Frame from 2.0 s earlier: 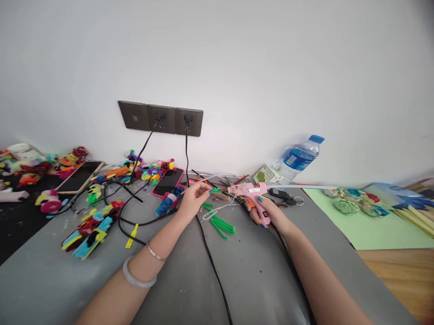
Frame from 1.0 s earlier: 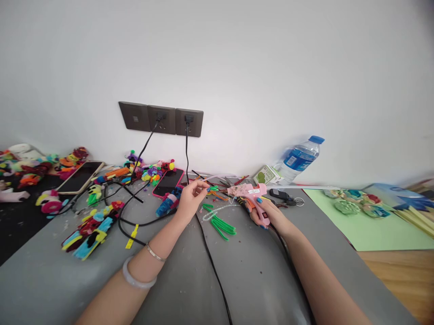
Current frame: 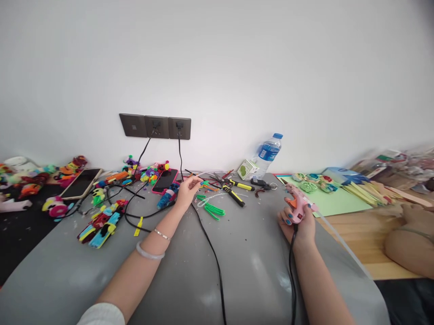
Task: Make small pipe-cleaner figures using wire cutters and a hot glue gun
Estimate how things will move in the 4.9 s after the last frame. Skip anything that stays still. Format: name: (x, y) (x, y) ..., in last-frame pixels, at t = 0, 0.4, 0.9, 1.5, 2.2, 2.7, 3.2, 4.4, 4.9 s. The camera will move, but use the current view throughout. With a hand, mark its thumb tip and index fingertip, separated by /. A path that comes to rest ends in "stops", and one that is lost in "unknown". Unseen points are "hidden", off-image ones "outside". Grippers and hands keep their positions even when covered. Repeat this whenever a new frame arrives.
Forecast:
pink hot glue gun: (298, 202) (287, 199) stops
right hand: (304, 199)/(286, 199) (291, 199)/(273, 199) stops

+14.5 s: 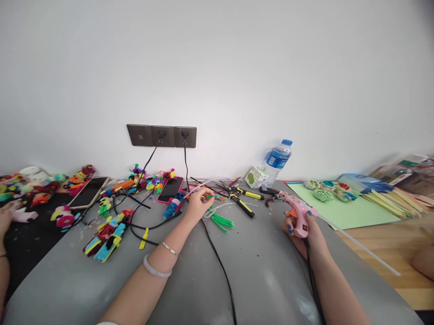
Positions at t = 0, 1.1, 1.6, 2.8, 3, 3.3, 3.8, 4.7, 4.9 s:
left hand: (212, 198)/(214, 197) (212, 199)/(214, 197) (212, 199)/(214, 197) (212, 199)/(214, 198) (212, 199)/(214, 197) (212, 199)/(214, 197) (212, 199)/(214, 197) (200, 183)/(197, 183) (199, 184)/(196, 184)

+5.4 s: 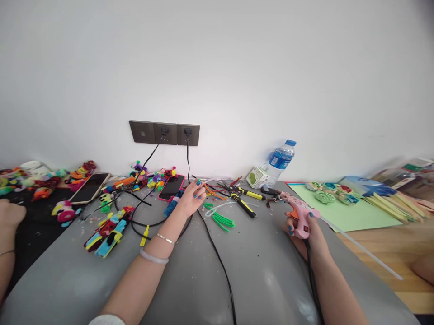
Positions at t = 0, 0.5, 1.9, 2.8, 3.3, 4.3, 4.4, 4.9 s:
left hand: (203, 182)/(199, 184) (203, 184)/(199, 182) (205, 185)/(199, 185) (208, 187)/(204, 185) (215, 196)/(215, 194) (215, 196)/(218, 195) stops

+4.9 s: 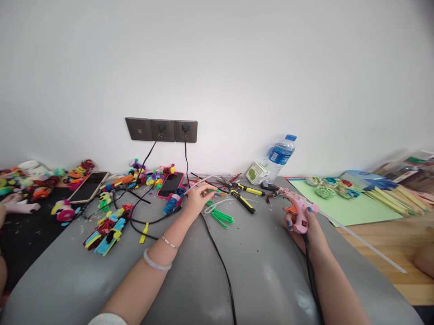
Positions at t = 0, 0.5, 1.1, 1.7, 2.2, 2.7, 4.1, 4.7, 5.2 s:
pink hot glue gun: (300, 205) (300, 205) (299, 205) (299, 205) (299, 205) (300, 205) (306, 225) (306, 225) (293, 218)
short green pipe cleaner: hidden hidden hidden hidden hidden hidden (225, 205) (208, 179) (208, 180)
left hand: (215, 193)/(217, 190) (213, 193)/(215, 190) (211, 192)/(214, 190) (212, 193)/(214, 191) (211, 191)/(215, 189) (209, 196)/(212, 196) (223, 207)/(228, 205) (208, 182)/(208, 182) (209, 184)/(205, 184)
right hand: (305, 206)/(285, 209) (305, 206)/(285, 208) (304, 206)/(284, 209) (303, 206)/(284, 209) (304, 206)/(284, 209) (305, 206)/(284, 209) (304, 232)/(299, 233) (303, 230)/(313, 240) (291, 225)/(295, 233)

